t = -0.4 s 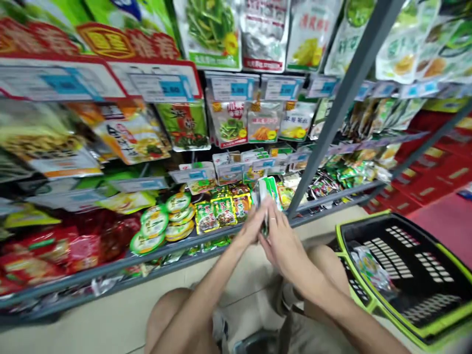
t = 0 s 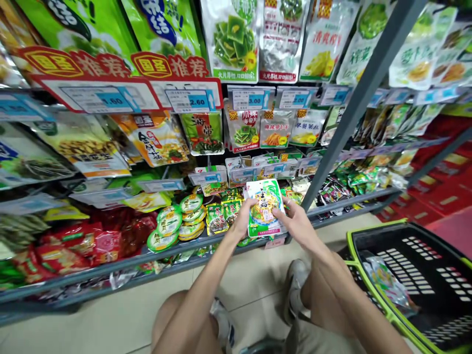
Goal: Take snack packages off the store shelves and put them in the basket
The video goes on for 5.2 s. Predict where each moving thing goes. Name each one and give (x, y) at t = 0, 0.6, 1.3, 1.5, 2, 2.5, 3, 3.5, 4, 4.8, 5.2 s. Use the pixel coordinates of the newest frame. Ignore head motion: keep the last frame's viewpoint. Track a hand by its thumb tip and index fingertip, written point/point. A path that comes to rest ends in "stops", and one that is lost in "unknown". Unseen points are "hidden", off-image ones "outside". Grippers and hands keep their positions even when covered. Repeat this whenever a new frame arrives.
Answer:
stack of green and white snack packets: (264, 207) (274, 193) (276, 191) (272, 192) (275, 196) (279, 198) (278, 198) (271, 206) (274, 182) (273, 178) (274, 177)
left hand: (260, 195)/(266, 194) (265, 183)/(263, 189) (265, 185)/(267, 186) (263, 187)/(264, 187) (267, 190)/(267, 188) (268, 187)/(267, 195) (266, 188)/(265, 198) (265, 196)/(263, 208) (267, 174)/(268, 181) (266, 173)/(266, 179) (272, 172)/(269, 170)
right hand: (273, 209)/(272, 198) (288, 181)/(285, 182) (286, 180)/(285, 182) (286, 182)/(283, 184) (288, 181)/(284, 181) (290, 184)/(289, 185) (291, 184)/(289, 189) (277, 191)/(275, 194) (282, 171)/(282, 171) stops

